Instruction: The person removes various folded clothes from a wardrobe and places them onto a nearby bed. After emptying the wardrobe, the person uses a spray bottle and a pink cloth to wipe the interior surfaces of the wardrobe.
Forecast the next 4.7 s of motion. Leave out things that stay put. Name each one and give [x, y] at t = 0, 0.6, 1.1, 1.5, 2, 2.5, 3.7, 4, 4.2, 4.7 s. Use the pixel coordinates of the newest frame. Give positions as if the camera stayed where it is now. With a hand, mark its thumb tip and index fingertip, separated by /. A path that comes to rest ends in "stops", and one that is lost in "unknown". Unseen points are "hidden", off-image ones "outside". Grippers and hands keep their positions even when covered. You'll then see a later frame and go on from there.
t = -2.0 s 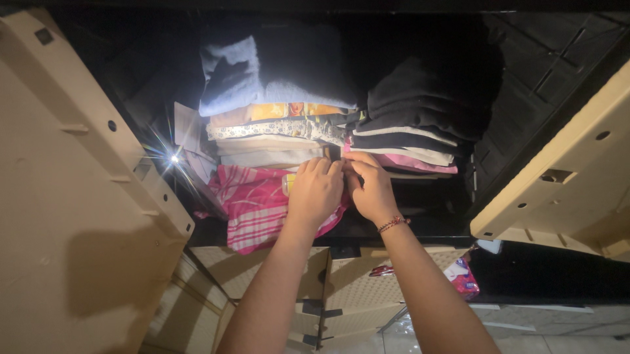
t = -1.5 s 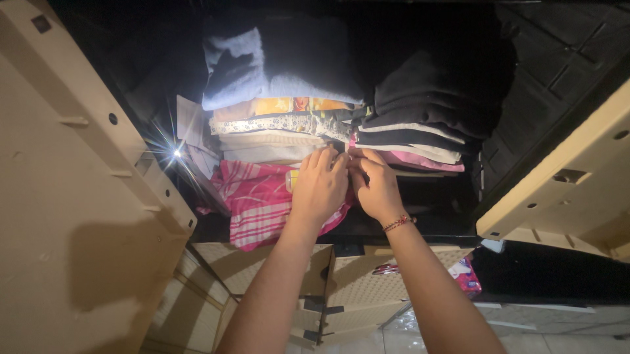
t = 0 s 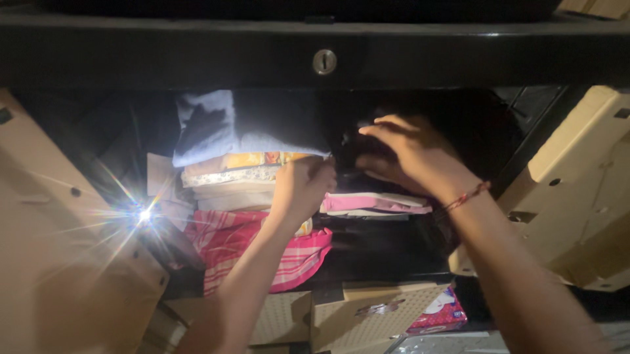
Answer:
stack of folded black clothes: [399, 148] [390, 151] [379, 150] [372, 145] [381, 175] [387, 200] outside outside outside outside
left hand: [330, 163]/[331, 174] [349, 179]/[339, 160] [348, 165]/[344, 162] [343, 148]/[333, 143] [354, 174]/[334, 147] [350, 178]/[354, 160] outside outside outside outside
right hand: [365, 163]/[365, 129] [366, 151]/[375, 135] [371, 171]/[363, 133] [385, 170]/[369, 145] [423, 154]/[433, 155] [439, 187]/[447, 172] unknown

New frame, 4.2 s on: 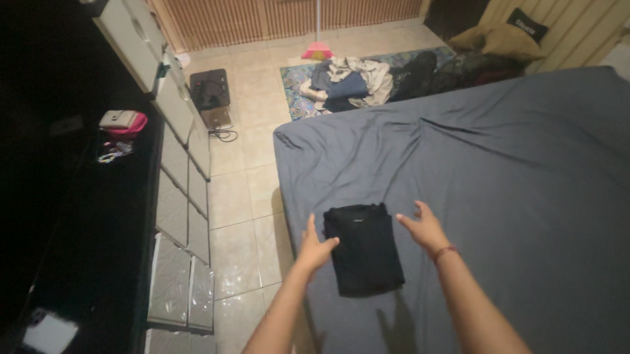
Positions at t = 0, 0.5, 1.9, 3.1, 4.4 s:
left hand: [336, 242]/[308, 216] [250, 258]/[216, 202] unknown
right hand: [399, 217]/[417, 204] [254, 225]/[251, 219] unknown

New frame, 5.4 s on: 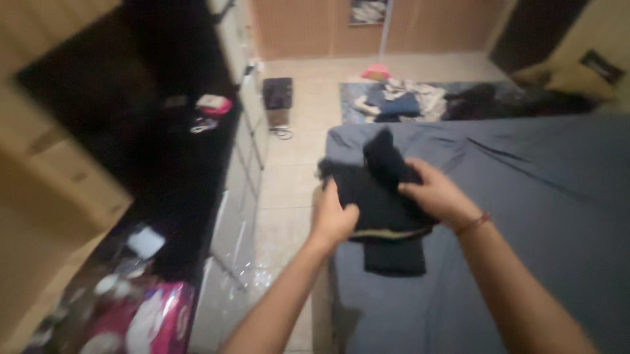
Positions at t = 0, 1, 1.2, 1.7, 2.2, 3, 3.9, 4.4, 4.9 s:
folded black clothes with white layer: [379, 192] [378, 248] stops
left hand: [348, 205]/[345, 180] [339, 205]/[320, 184] [293, 206]/[284, 181] outside unknown
right hand: [398, 189]/[394, 170] [370, 195]/[373, 173] [316, 185]/[311, 165] outside outside outside outside outside outside

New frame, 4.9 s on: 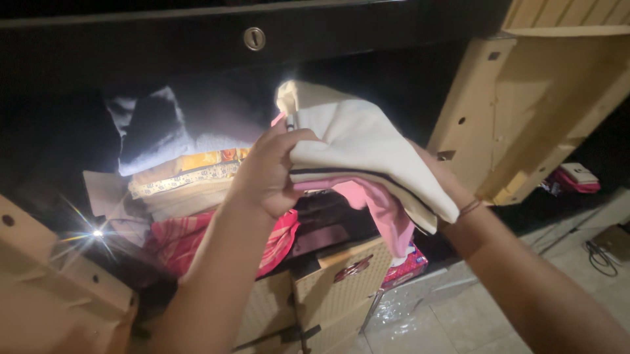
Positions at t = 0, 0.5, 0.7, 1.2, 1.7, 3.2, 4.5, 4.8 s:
folded clothes stack with white top: [359, 152] [624, 227] outside outside outside hidden hidden hidden
folded clothes stack with pink top: [320, 236] [320, 236] [320, 236] [320, 236] [320, 236] [320, 236] [326, 148] [339, 162]
left hand: [311, 132]/[311, 122] [519, 204]/[538, 123] outside outside outside [345, 192]/[351, 133] [308, 165]/[308, 163] [315, 166]/[315, 154]
right hand: [388, 148]/[366, 157] outside/[622, 177] outside outside outside [347, 166]/[343, 152] [339, 156]/[344, 157] [370, 147]/[371, 158]

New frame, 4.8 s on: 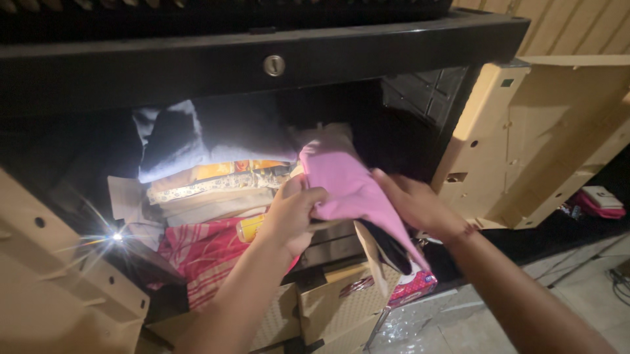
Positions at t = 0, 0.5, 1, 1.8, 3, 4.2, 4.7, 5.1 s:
folded clothes stack with pink top: [349, 192] [384, 183] outside outside outside hidden hidden hidden
left hand: [325, 193]/[326, 180] [341, 181]/[342, 157] [561, 201]/[572, 138] outside outside [575, 195]/[583, 161] [372, 185]/[364, 158] [341, 197]/[326, 174]
right hand: [380, 176]/[381, 184] [413, 179]/[382, 189] outside outside outside [562, 213]/[536, 206] [355, 194]/[344, 176] [355, 175]/[349, 172]

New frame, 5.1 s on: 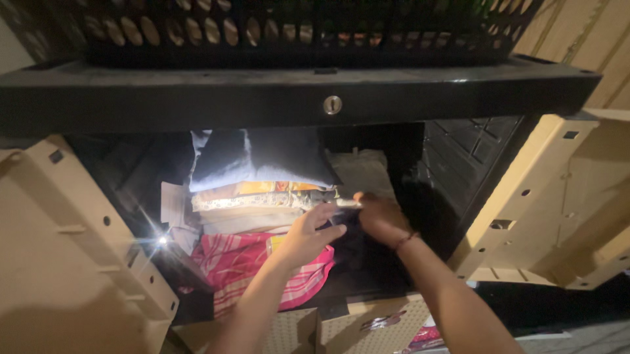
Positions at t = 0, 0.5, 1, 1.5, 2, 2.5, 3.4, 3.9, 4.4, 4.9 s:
folded cream and dark clothes: [359, 182] [373, 208] [402, 219] [502, 226] outside outside outside outside outside hidden
left hand: [344, 228]/[334, 204] [350, 189]/[359, 199] [367, 191]/[366, 186] [471, 195]/[476, 158] outside outside outside outside [614, 300]/[621, 277] [372, 185]/[387, 160]
right hand: [365, 207]/[360, 203] [383, 229]/[389, 221] [435, 199]/[409, 213] [568, 197]/[514, 204] outside unknown

